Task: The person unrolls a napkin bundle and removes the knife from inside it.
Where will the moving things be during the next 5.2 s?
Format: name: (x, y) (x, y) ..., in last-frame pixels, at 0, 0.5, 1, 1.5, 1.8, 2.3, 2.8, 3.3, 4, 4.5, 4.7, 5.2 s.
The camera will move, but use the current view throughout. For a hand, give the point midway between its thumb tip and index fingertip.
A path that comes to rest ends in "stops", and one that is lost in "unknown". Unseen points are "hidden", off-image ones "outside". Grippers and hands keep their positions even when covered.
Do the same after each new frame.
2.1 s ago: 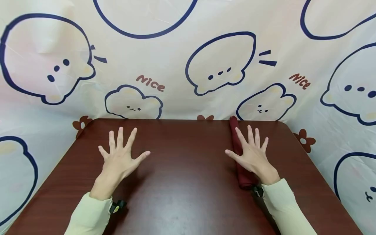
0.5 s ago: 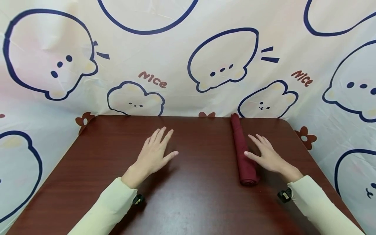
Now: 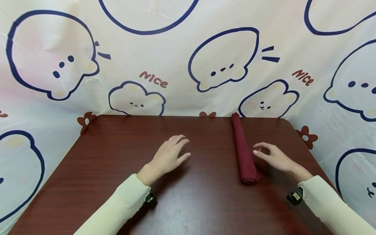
burgundy cloth napkin: (243, 149) (243, 149) (243, 149) (243, 150) (243, 150) (243, 147) (243, 148) (240, 148) (238, 149) (235, 150) stops
left hand: (186, 147) (198, 151) (208, 156) (219, 152) (229, 156) (247, 163) (252, 170) (245, 170) (239, 168) (234, 168) stops
right hand: (249, 150) (253, 162) (254, 174) stops

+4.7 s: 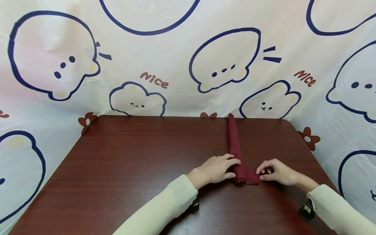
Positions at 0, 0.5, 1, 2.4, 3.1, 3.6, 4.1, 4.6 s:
burgundy cloth napkin: (236, 151) (235, 152) (237, 151) (230, 153) (228, 154) stops
left hand: (234, 169) (232, 170) (239, 164) (233, 163) (227, 163) (238, 160) (236, 163) (230, 162)

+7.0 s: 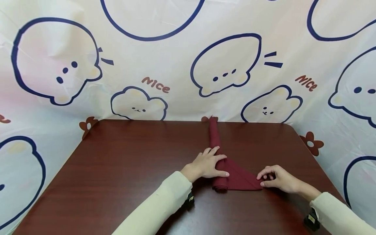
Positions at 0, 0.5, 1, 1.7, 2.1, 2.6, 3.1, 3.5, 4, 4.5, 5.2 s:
burgundy cloth napkin: (225, 166) (224, 165) (222, 165) (221, 164) (219, 164) (219, 165) (220, 164) (221, 164) (221, 164) (218, 164) (216, 164)
left hand: (224, 165) (220, 165) (215, 165) (213, 164) (211, 164) (210, 164) (210, 163) (218, 163) (215, 166) (208, 165) (202, 165)

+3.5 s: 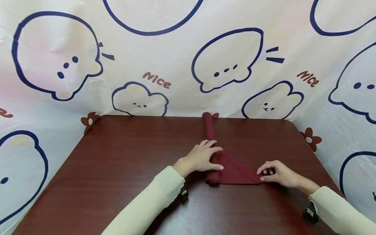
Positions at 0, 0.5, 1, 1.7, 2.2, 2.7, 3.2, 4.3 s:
burgundy cloth napkin: (222, 160) (221, 160) (219, 160) (216, 160) (217, 160) (217, 160) (217, 160) (212, 159)
left hand: (219, 158) (216, 161) (209, 161) (203, 161) (203, 161) (205, 159) (210, 161) (197, 159)

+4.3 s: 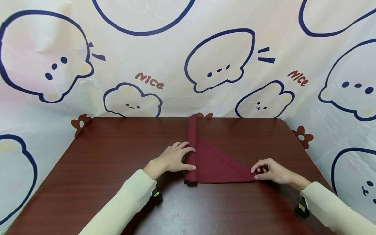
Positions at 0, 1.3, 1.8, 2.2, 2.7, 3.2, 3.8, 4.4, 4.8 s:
burgundy cloth napkin: (207, 159) (204, 158) (205, 158) (204, 158) (203, 158) (202, 157) (202, 157) (198, 158) (197, 158)
left hand: (192, 159) (186, 159) (193, 158) (191, 159) (189, 159) (187, 159) (186, 160) (173, 158) (170, 159)

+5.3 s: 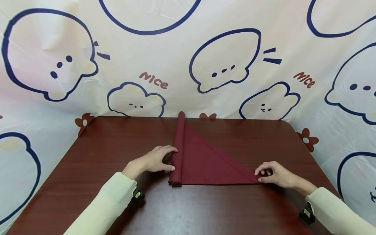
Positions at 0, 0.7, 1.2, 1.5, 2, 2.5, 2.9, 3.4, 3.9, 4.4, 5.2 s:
left hand: (173, 159) (173, 159) (184, 156) (182, 159) (180, 158) (177, 158) (177, 158) (174, 158) (170, 157) stops

